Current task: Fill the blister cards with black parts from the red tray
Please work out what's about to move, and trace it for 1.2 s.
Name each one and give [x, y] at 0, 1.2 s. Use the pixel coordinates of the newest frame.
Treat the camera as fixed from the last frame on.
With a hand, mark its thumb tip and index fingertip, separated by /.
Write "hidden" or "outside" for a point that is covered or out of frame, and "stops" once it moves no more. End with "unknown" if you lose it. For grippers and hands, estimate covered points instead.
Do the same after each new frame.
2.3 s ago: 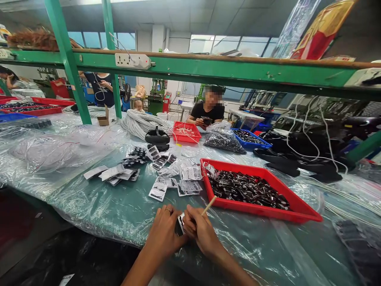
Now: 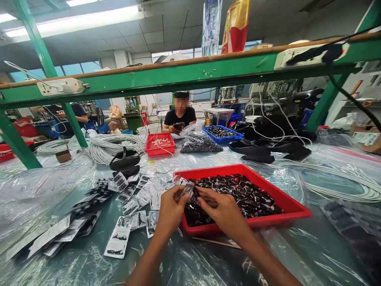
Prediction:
right hand: [198, 199]/[192, 188] [192, 206]/[190, 182]

